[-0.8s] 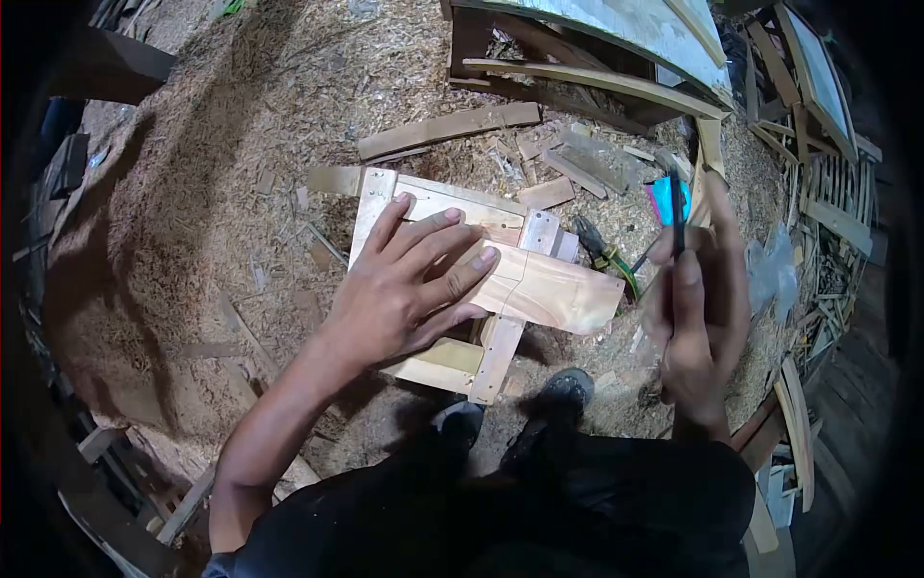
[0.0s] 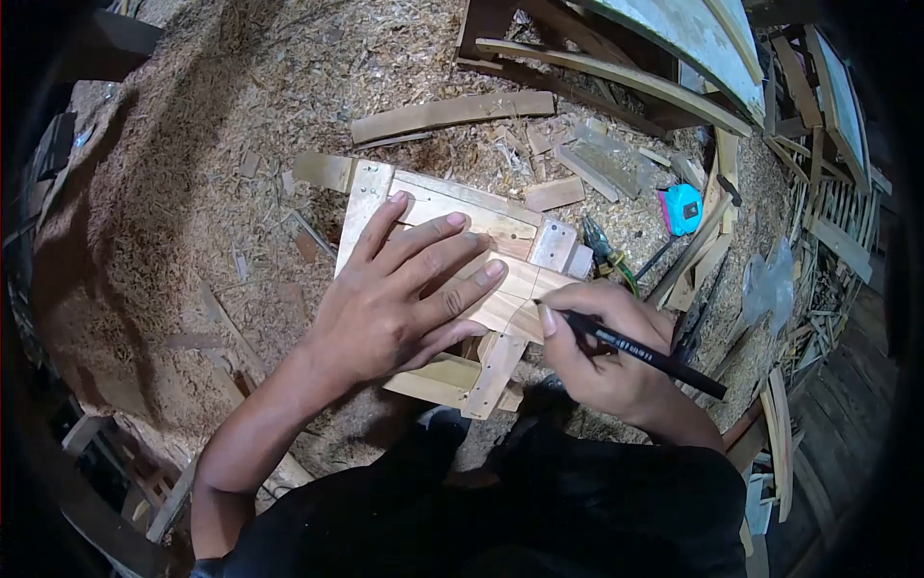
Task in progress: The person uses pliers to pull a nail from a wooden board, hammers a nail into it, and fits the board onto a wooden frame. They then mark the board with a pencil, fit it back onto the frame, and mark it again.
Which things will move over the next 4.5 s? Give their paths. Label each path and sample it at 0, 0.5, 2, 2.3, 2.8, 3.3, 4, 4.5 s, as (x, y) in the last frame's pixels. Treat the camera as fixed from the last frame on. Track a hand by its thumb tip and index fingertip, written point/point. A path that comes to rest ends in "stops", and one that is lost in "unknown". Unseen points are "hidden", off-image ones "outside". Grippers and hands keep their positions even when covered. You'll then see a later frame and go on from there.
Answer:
light wooden board: (498, 289) (497, 293) (498, 292) (490, 291) (494, 292) (496, 287) (513, 293) (695, 38)
black pencil: (635, 351) (585, 374) (655, 355) (602, 357) (598, 364) (596, 360) (621, 378) (777, 145)
left hand: (471, 332)/(504, 279) (471, 334)/(505, 279) (470, 330)/(500, 276) (471, 327)/(486, 243) (488, 348)/(501, 256) (488, 340)/(510, 256) (497, 340)/(523, 265) (692, 74)/outside
right hand: (547, 323)/(555, 298) (526, 334)/(552, 333) (594, 323)/(627, 268) (550, 358)/(593, 280) (553, 360)/(593, 294) (549, 355)/(587, 289) (575, 365)/(628, 315) (741, 118)/(789, 61)

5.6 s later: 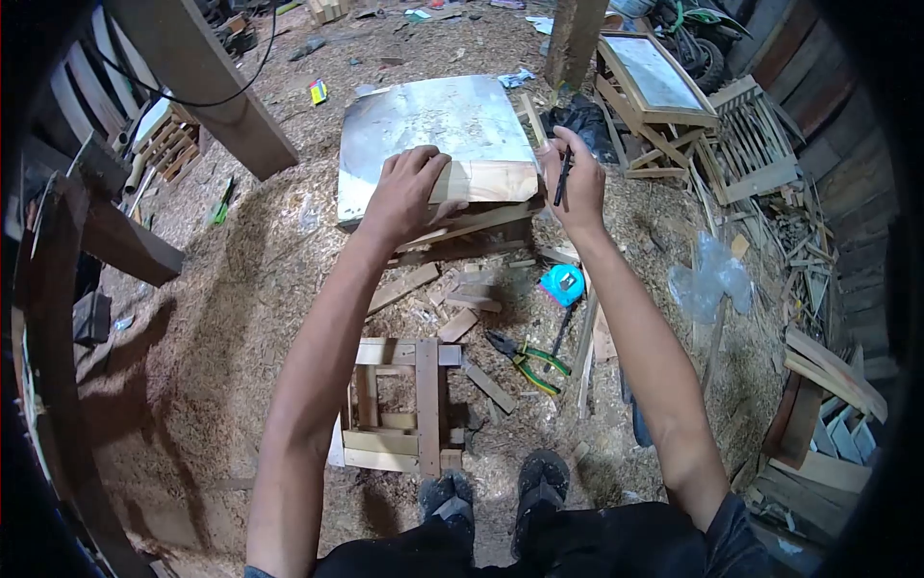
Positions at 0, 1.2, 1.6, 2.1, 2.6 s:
black pencil: (563, 175) (452, 379) (425, 373) (415, 351) (555, 371)
wooden box frame: (394, 405) (390, 402) (380, 402) (344, 376) (346, 378)
short wooden strip: (536, 124) (496, 140) stops
left hand: (457, 203)/(444, 155) (326, 360)/(307, 356) (325, 374)/(311, 368) (309, 367)/(281, 349) (500, 377)/(496, 361)
right hand: (549, 146)/(559, 128) (417, 376)/(434, 329) (398, 372)/(408, 317) (387, 339)/(404, 294) (560, 360)/(556, 333)

